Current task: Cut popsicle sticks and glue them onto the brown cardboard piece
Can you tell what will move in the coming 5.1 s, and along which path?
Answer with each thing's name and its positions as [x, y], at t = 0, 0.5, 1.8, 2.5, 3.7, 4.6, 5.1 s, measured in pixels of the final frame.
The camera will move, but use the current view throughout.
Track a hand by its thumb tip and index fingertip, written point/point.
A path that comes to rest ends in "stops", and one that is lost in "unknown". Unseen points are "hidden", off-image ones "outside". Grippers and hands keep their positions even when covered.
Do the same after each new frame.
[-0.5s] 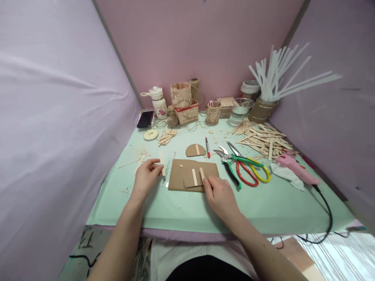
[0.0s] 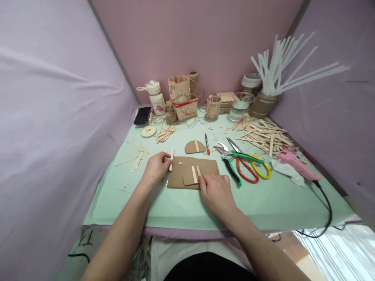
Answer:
pink hot glue gun: [296, 164] [296, 164] [296, 164] [296, 164] [344, 149] [253, 201] [247, 196]
small rounded cardboard piece with a stick on it: [193, 176] [197, 175] [198, 173] [197, 173] [200, 180] stops
cut popsicle stick: [199, 172] [200, 174] [199, 173] [198, 172] [181, 158] [188, 177] [194, 182]
left hand: [170, 160]/[171, 159] [202, 185]/[203, 164] [198, 182]/[199, 156] [199, 179]/[201, 157] [177, 158]/[183, 154] [184, 184]/[185, 161] [192, 196]/[188, 164]
right hand: [202, 176]/[204, 188] [209, 183]/[208, 176] [208, 180]/[206, 175] [233, 173]/[233, 165] [331, 153]/[323, 155] [254, 208]/[232, 209] [252, 202]/[231, 209]

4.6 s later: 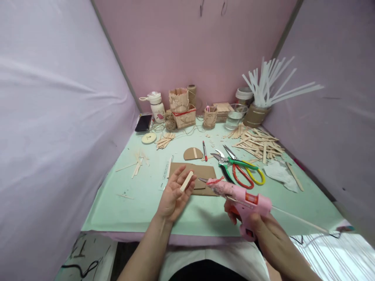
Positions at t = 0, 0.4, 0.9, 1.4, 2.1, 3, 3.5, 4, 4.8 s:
pink hot glue gun: [246, 203] [240, 199] [239, 198] [239, 201] [237, 211] [276, 206] [248, 200] [248, 194] [246, 194]
cut popsicle stick: [187, 181] [192, 186] [193, 188] [192, 188] [192, 187] [192, 185] [202, 178] [202, 174] [199, 175]
left hand: [183, 188]/[184, 167] [190, 199]/[187, 169] [190, 200]/[187, 169] [191, 200]/[187, 169] [190, 199]/[186, 169] [192, 195]/[188, 168] [198, 194]/[197, 157] [199, 188]/[198, 152] [197, 188]/[194, 154]
right hand: [247, 210]/[228, 213] [245, 204]/[227, 212] [243, 203]/[230, 218] [244, 207]/[230, 220] [242, 215]/[228, 229] [294, 210]/[240, 191] [253, 202]/[236, 217] [258, 196]/[236, 215] [257, 196]/[234, 215]

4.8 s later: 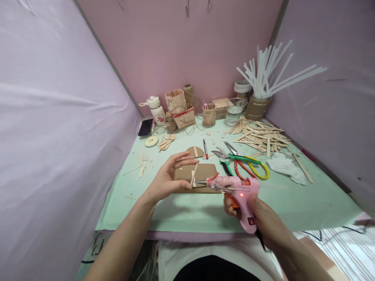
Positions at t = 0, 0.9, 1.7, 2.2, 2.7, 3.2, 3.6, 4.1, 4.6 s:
pink hot glue gun: [239, 190] [238, 204] [285, 172] [285, 161] [292, 166] stops
cut popsicle stick: [194, 174] [199, 179] [184, 165] [198, 175] [197, 175] [198, 176] stops
left hand: [193, 187]/[189, 154] [194, 181]/[198, 170] [185, 170]/[173, 154] [194, 182]/[200, 165] [194, 182]/[200, 162] [197, 182]/[201, 162] [199, 183]/[202, 163] [201, 186]/[202, 163] [200, 189]/[198, 168]
right hand: [251, 191]/[232, 211] [236, 216]/[219, 196] [280, 178]/[266, 164] [283, 163]/[292, 160] [209, 188]/[206, 178] [204, 185]/[203, 178] [204, 185]/[202, 178] [204, 187]/[204, 178] [201, 184]/[198, 172]

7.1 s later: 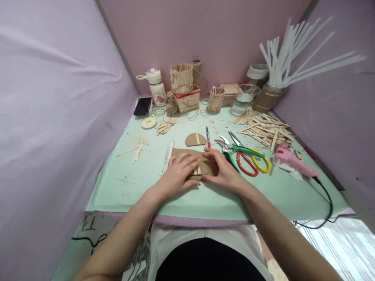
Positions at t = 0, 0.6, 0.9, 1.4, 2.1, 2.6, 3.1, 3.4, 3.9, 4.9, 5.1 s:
long popsicle stick: [124, 153] [124, 153] [124, 153] [124, 153] [124, 153] [124, 153] [124, 153] [124, 153] [124, 153] [129, 151] [132, 152]
left hand: [201, 183]/[203, 161] [200, 189]/[204, 170] [200, 193]/[203, 170] [195, 177]/[190, 155] [194, 180]/[193, 163] [195, 179]/[188, 160] [193, 176]/[187, 151] [192, 172]/[189, 155] [145, 149]/[146, 153] [126, 154]/[128, 151] [128, 153]/[128, 154]
right hand: [203, 175]/[204, 158] [204, 175]/[205, 159] [203, 175]/[203, 160] [196, 177]/[196, 156] [200, 166]/[200, 168] [199, 172]/[199, 166] [208, 160]/[209, 152] [216, 155]/[216, 150] [224, 154]/[220, 162] [230, 171]/[230, 179] [228, 169]/[228, 176]

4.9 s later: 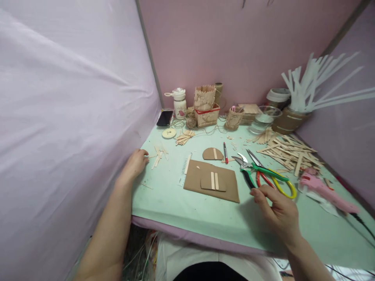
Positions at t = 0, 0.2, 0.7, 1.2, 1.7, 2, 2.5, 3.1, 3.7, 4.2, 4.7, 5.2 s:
long popsicle stick: [150, 157] [153, 158] [157, 148] [201, 153] [206, 147] [205, 148] [130, 132] [110, 141] [84, 153] [68, 159] [65, 147] [182, 154]
short popsicle stick piece: [215, 154] [215, 154] [215, 152] [225, 145] [220, 151] [216, 150] [239, 144] hidden hidden hidden hidden hidden
left hand: [148, 159]/[150, 156] [149, 158]/[149, 159] [152, 150]/[154, 152] [195, 155]/[201, 157] [206, 156]/[213, 146] [206, 153]/[210, 145] [138, 133]/[140, 135] unknown
right hand: [254, 190]/[253, 198] [252, 187]/[251, 195] [218, 153]/[218, 155] [225, 145]/[223, 143] [221, 154]/[220, 155] [218, 153]/[217, 154] [238, 151]/[238, 150] [194, 202]/[190, 148] [219, 229]/[235, 166] [222, 219]/[216, 161] [160, 273]/[156, 234] [209, 196]/[214, 168]

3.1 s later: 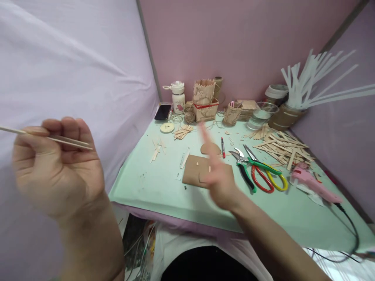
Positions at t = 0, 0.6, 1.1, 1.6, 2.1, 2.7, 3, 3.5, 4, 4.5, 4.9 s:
small rounded cardboard piece with a stick on it: [204, 176] [204, 176] [204, 176] [204, 176] [211, 173] [215, 178] stops
long popsicle stick: [107, 132] [80, 142] [63, 148] [60, 135] [180, 148] [178, 147] [177, 146] [203, 155] [202, 159] [202, 163] [198, 150]
large brown cardboard sheet: [201, 172] [201, 172] [201, 172] [201, 172] [206, 170] [210, 177] stops
tiny wood chip: [197, 164] [197, 164] [197, 164] [197, 164] [197, 164] [203, 161] [206, 160] [210, 157] [207, 156] [204, 155] [202, 154]
right hand: [192, 192]/[188, 142] [215, 216]/[232, 158] [218, 207]/[213, 154] [158, 259]/[153, 225] [205, 188]/[210, 162] [200, 166]/[200, 170] [204, 155]/[201, 157] [205, 143]/[200, 151] [202, 150]/[202, 153] [202, 157]/[202, 161] [203, 152]/[202, 149]

